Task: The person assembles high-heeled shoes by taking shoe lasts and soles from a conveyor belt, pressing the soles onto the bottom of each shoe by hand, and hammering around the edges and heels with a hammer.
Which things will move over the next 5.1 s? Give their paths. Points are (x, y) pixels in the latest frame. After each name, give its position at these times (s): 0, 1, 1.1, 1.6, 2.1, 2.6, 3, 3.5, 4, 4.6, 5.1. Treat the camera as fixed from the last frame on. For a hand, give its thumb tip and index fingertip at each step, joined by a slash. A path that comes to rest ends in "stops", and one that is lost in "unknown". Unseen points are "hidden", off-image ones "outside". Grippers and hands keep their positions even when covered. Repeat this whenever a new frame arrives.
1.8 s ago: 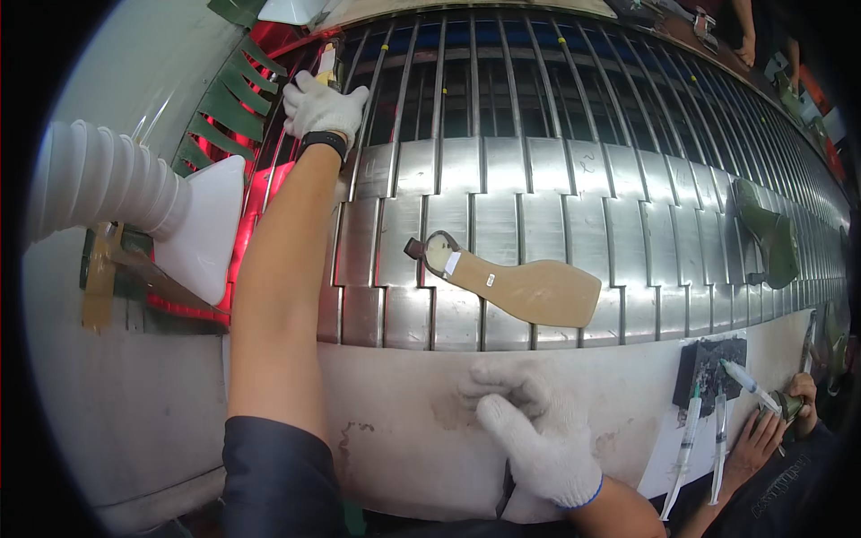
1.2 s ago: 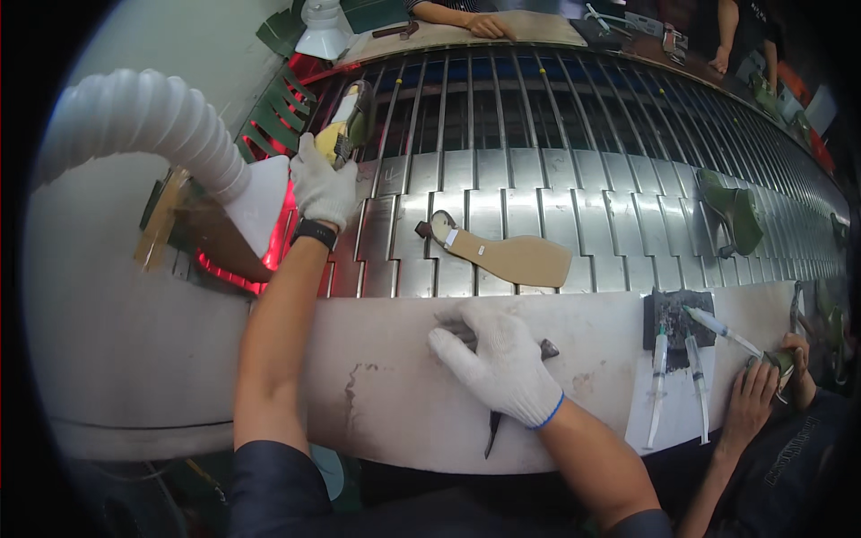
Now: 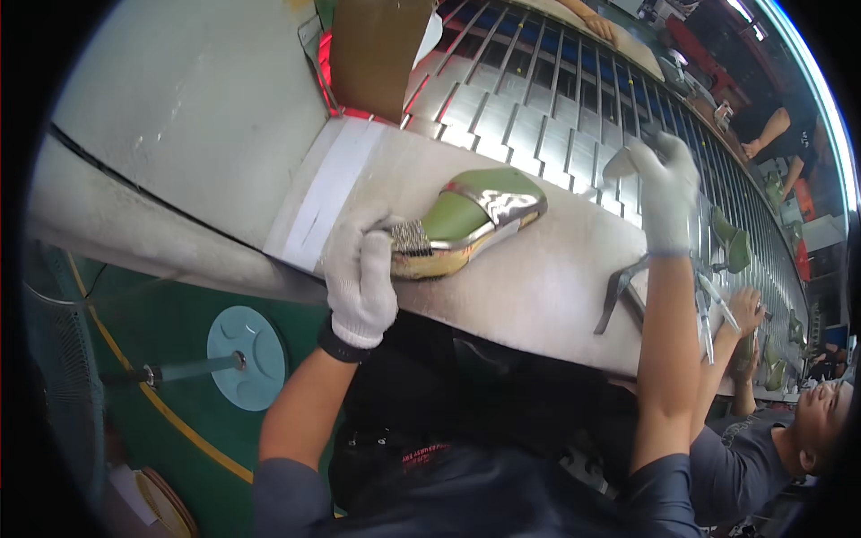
green shoe last with silver upper: (464, 222) (459, 226) (458, 225) (452, 220) (452, 220) (452, 220) (455, 220) (538, 151) (602, 253) (537, 273) (550, 282)
tan sole with high heel: (622, 164) (562, 252) (561, 249) (567, 252) (521, 330) (540, 343) (586, 290) (598, 299) (564, 348) (578, 333) (590, 333)
left hand: (376, 227)/(385, 204) (379, 231)/(382, 206) (380, 237)/(379, 210) (343, 254)/(331, 208) (516, 381)/(518, 388) (503, 398)/(492, 390) (404, 253)/(399, 215) (561, 79)/(579, 60) (645, 275)/(644, 215) (632, 393)/(648, 248) (633, 366)/(663, 254)
right hand: (630, 142)/(636, 139) (591, 256)/(571, 302) (585, 258)/(569, 303) (572, 311)/(584, 278) (519, 413)/(533, 384) (539, 364)/(519, 357) (584, 298)/(568, 281) (609, 305)/(584, 298) (567, 376)/(537, 360) (559, 368)/(531, 367) (574, 368)/(544, 353)

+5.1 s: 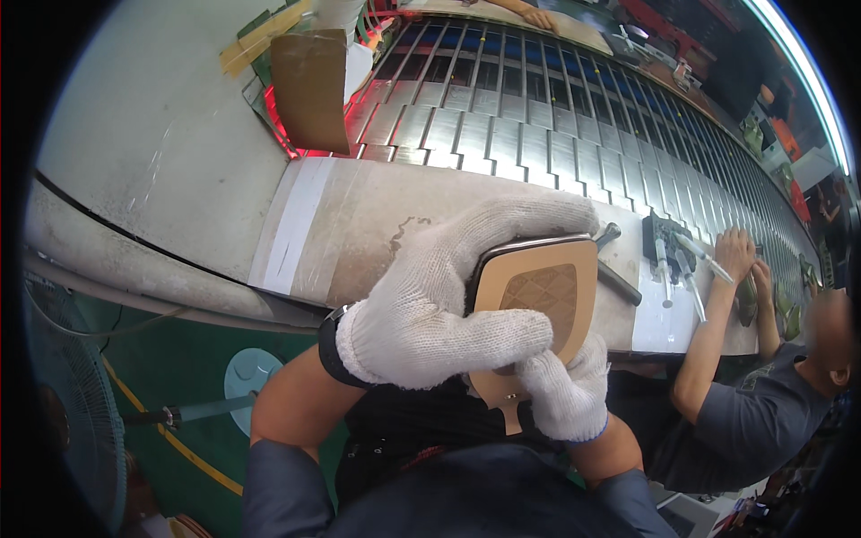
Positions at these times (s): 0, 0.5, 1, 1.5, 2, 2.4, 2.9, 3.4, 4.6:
green shoe last with silver upper: (482, 266) (493, 277) (523, 271) (487, 271) (477, 301) (452, 293) (475, 241) (470, 253) (456, 305)
tan sole with high heel: (534, 309) (551, 284) (589, 254) (526, 334) (444, 364) (409, 344) (450, 300) (507, 309) (479, 324)
left hand: (540, 324)/(570, 209) (473, 123)/(578, 163) (564, 165)/(587, 137) (499, 292)/(527, 222) (431, 271)/(410, 262) (390, 266)/(384, 239) (426, 296)/(417, 270) (547, 208)/(532, 186) (442, 178)/(503, 216)
right hand: (514, 344)/(486, 334) (549, 299)/(515, 299) (585, 255)/(559, 236) (550, 336)/(531, 352) (445, 393)/(462, 378) (443, 366)/(461, 356) (486, 298)/(505, 295) (605, 297)/(608, 271) (495, 291)/(483, 236)

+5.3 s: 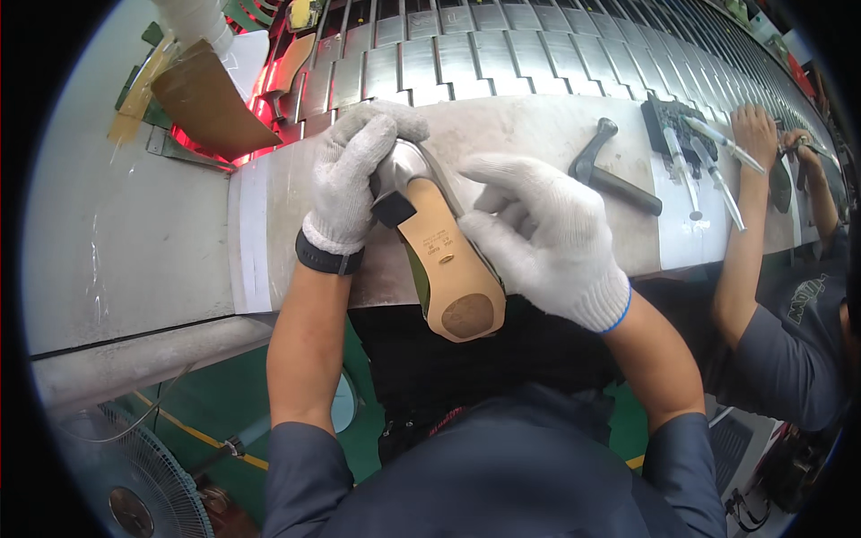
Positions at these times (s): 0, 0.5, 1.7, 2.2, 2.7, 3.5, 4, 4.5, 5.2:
green shoe last with silver upper: (418, 262) (447, 246) (465, 240) (477, 242) (441, 217) (451, 218) (441, 222) (454, 195) (484, 183)
tan sole with high heel: (441, 253) (480, 248) (508, 241) (515, 245) (449, 178) (473, 240) (470, 246) (480, 231) (512, 185)
black cobbler's hammer: (601, 172) (601, 172) (601, 172) (601, 172) (601, 172) (601, 172) (601, 172) (601, 172) (595, 211)
left hand: (382, 116)/(420, 123) (468, 115)/(484, 110) (493, 141)/(496, 97) (502, 137)/(495, 97) (395, 208)/(349, 151) (461, 279)/(434, 219) (471, 291)/(441, 237) (492, 287)/(446, 208) (499, 208)/(485, 118)
right hand: (479, 210)/(472, 162) (464, 169)/(460, 141) (487, 188)/(493, 164) (480, 189)/(490, 141) (478, 198)/(482, 136) (482, 257)/(454, 176) (465, 275)/(451, 196) (502, 208)/(468, 140) (586, 196)/(574, 157)

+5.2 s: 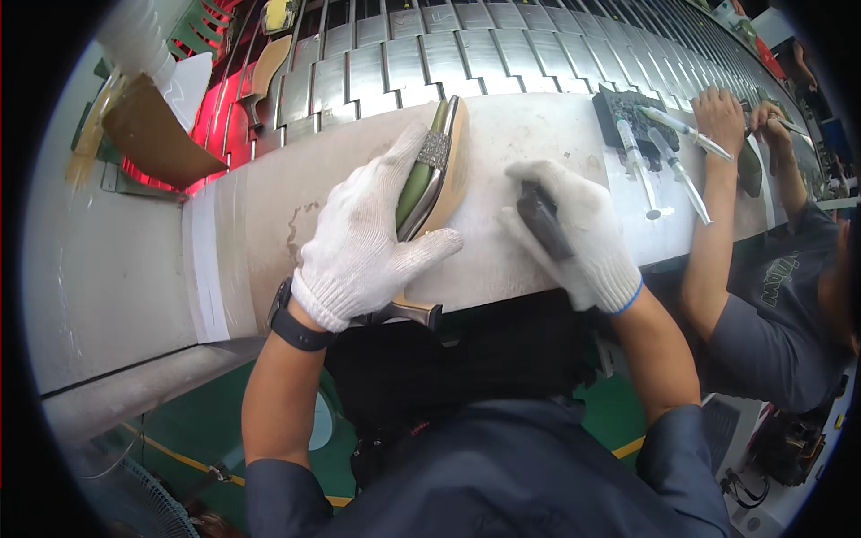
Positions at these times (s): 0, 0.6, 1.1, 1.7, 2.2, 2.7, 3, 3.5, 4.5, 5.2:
green shoe last with silver upper: (417, 199) (411, 187) (413, 186) (411, 214) (417, 217) (420, 227) (418, 240) (413, 240) (419, 229) (431, 208)
tan sole with high heel: (448, 199) (451, 184) (412, 255) (435, 216) (428, 231) (431, 236) (428, 242) (431, 237) (432, 237) (450, 210)
black cobbler's hammer: (541, 219) (546, 104) (541, 101) (533, 150) (525, 107) (533, 187) (521, 231) (437, 350) (457, 318) (547, 172)
left hand: (435, 224)/(417, 129) (441, 177)/(429, 143) (453, 179)/(436, 149) (395, 170)/(427, 130) (403, 170)/(430, 126) (409, 179)/(430, 131) (412, 174)/(432, 126) (423, 160)/(428, 128) (409, 183)/(406, 162) (460, 208)/(441, 155)
right hand: (532, 202)/(517, 162) (510, 69)/(480, 79) (471, 111)/(461, 105) (484, 166)/(473, 143) (465, 107)/(456, 105) (479, 206)/(464, 165) (470, 232)/(466, 187) (394, 343)/(382, 305) (426, 313)/(412, 274) (495, 175)/(479, 156)

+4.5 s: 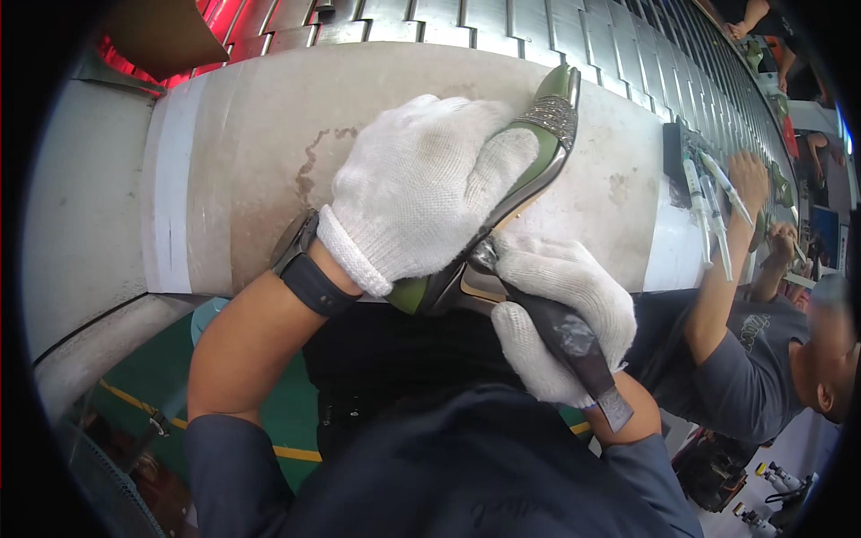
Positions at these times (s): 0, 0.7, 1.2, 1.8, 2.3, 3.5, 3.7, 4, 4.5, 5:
green shoe last with silver upper: (500, 202) (518, 181) (512, 180) (598, 79) (664, 259) (407, 222) (406, 214) stops
tan sole with high heel: (515, 215) (538, 190) (533, 186) (653, 118) (702, 227) (471, 230) (472, 230) (468, 219) (480, 224) (478, 227)
black cobbler's hammer: (554, 325) (666, 200) (663, 122) (637, 207) (797, 399) (588, 318) (587, 296) (612, 294) (581, 404) (634, 417)
left hand: (515, 147)/(502, 117) (555, 193)/(539, 124) (535, 193)/(530, 112) unknown
right hand: (500, 306)/(511, 263) (627, 185)/(612, 155) (625, 85)/(599, 75) (608, 178)/(594, 165) (740, 449)/(794, 311) (568, 323)/(548, 284) (551, 295)/(525, 260) (560, 321)/(535, 265) (520, 394)/(515, 370) (639, 452)/(614, 371)

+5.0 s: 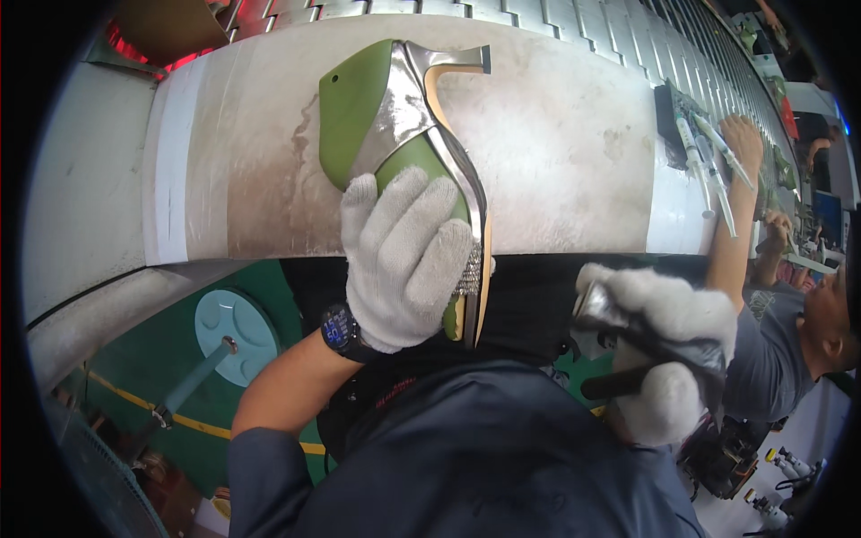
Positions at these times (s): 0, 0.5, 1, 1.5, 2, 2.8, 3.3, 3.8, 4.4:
green shoe last with silver upper: (404, 159) (401, 165) (401, 170) (400, 174) (404, 169) (403, 160) (395, 152) (401, 150) (421, 159)
tan sole with high heel: (474, 175) (468, 169) (461, 163) (473, 189) (472, 170) (470, 176) (466, 167) (468, 156) (477, 143)
black cobbler's hammer: (652, 350) (602, 273) (582, 137) (558, 81) (539, 63) (567, 109) (606, 245) (608, 207) (556, 106)
left hand: (482, 247)/(465, 222) (460, 254)/(459, 249) (467, 255)/(471, 253) (480, 263)/(481, 255) (479, 257)/(481, 248) (467, 246)/(472, 228) (482, 242)/(468, 220) (491, 243)/(468, 215) (493, 252)/(498, 247)
right hand: (663, 389)/(624, 302) (534, 296)/(537, 231) (519, 164)/(505, 155) (491, 129)/(466, 103) (469, 97)/(458, 84) (500, 110)/(485, 111) (539, 258)/(525, 212) (553, 214)/(539, 173) (504, 110)/(511, 94)

